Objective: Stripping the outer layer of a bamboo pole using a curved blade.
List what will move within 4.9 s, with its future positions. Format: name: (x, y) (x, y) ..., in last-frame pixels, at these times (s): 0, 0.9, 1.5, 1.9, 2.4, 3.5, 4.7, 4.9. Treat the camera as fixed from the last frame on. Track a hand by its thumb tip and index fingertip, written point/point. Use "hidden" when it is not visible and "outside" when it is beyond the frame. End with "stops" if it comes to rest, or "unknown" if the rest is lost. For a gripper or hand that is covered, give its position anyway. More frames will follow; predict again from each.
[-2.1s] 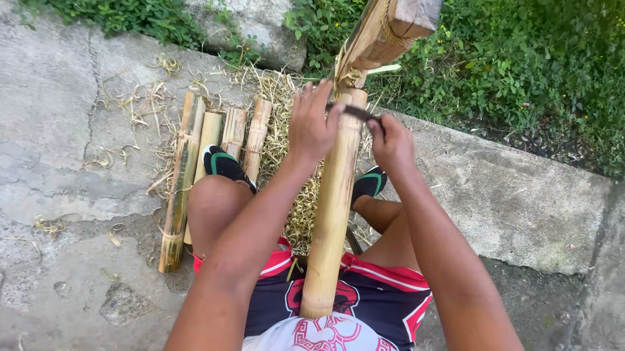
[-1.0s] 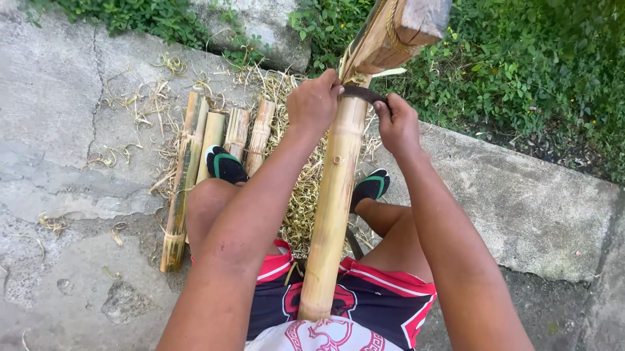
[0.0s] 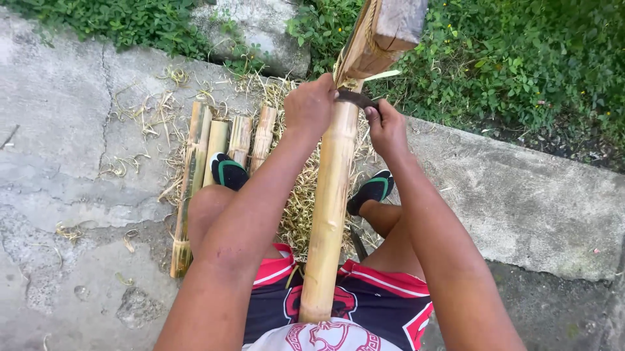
curved metal blade: (353, 98) (354, 100) (344, 137) (347, 114) (342, 173) (334, 221) (342, 186) (348, 134)
left hand: (335, 88)/(328, 92) (333, 93)/(326, 95) (319, 130)/(314, 133) (326, 105)/(319, 105) (323, 167)/(316, 161) (313, 218)/(309, 223) (323, 181)/(314, 183) (332, 126)/(323, 130)
right hand: (370, 105)/(374, 115) (368, 108)/(377, 119) (362, 143)/(372, 153) (364, 119)/(375, 130) (358, 174)/(366, 183) (354, 225)/(366, 230) (359, 192)/(367, 202) (362, 149)/(368, 160)

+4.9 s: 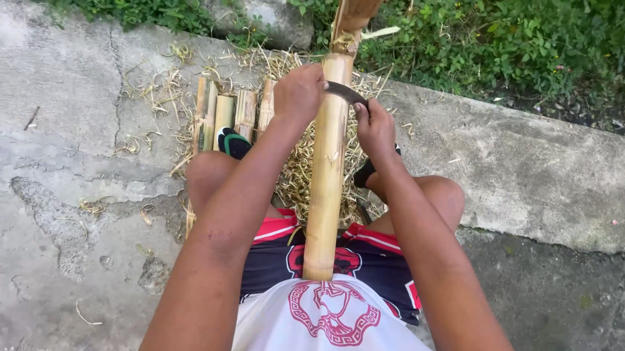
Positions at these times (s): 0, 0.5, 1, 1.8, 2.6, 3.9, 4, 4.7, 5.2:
curved metal blade: (343, 91) (339, 142) (331, 214) (344, 140) (344, 101) (345, 107) (348, 126) (350, 102) (337, 193)
left hand: (326, 81)/(317, 86) (320, 137)/(311, 140) (309, 212)/(303, 216) (327, 132)/(315, 133) (330, 90)/(322, 89) (333, 97)/(324, 93) (336, 116)/(327, 114) (336, 97)/(327, 85) (321, 194)/(310, 199)
right hand: (357, 106)/(364, 118) (354, 154)/(365, 166) (350, 218)/(358, 224) (356, 147)/(364, 157) (356, 114)/(358, 125) (354, 120)/(357, 128) (357, 138)/(356, 148) (359, 115)/(361, 126) (349, 198)/(353, 201)

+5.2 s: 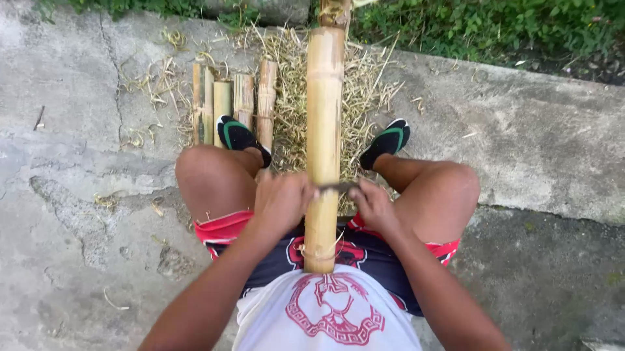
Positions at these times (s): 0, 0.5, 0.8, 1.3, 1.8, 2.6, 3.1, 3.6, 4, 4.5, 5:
curved metal blade: (336, 187) (340, 110) (331, 193) (338, 66) (339, 33) (348, 37) (343, 78) (333, 34) (332, 31) (327, 30) (325, 32)
left hand: (316, 190)/(305, 195) (323, 108)/(309, 110) (311, 199)/(299, 203) (313, 63)/(306, 67) (318, 21)/(307, 23) (327, 31)/(315, 31) (319, 76)/(313, 79) (310, 29)/(299, 30) (308, 29)/(295, 36) (348, 119)/(306, 84) (349, 129)/(317, 107)
right hand: (351, 191)/(357, 194) (358, 120)/(362, 130) (349, 198)/(354, 200) (360, 72)/(367, 94) (359, 43)/(366, 64) (362, 46)/(370, 64) (360, 88)/(365, 107) (358, 34)/(363, 54) (352, 30)/(362, 50) (369, 33)/(368, 51) (359, 33)/(369, 48)

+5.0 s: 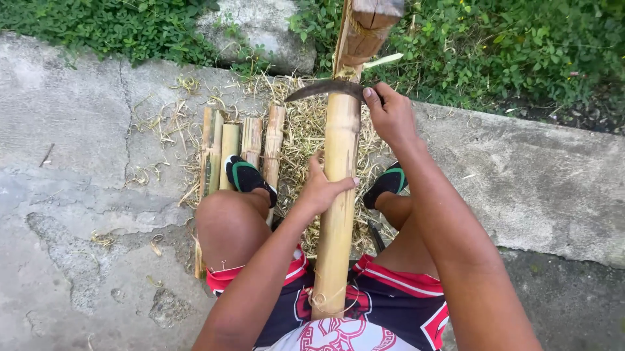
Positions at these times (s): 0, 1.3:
curved metal blade: (333, 86) (354, 107)
left hand: (357, 179)/(323, 153) (335, 101)/(331, 105)
right hand: (367, 89)/(375, 101) (376, 112)/(381, 130)

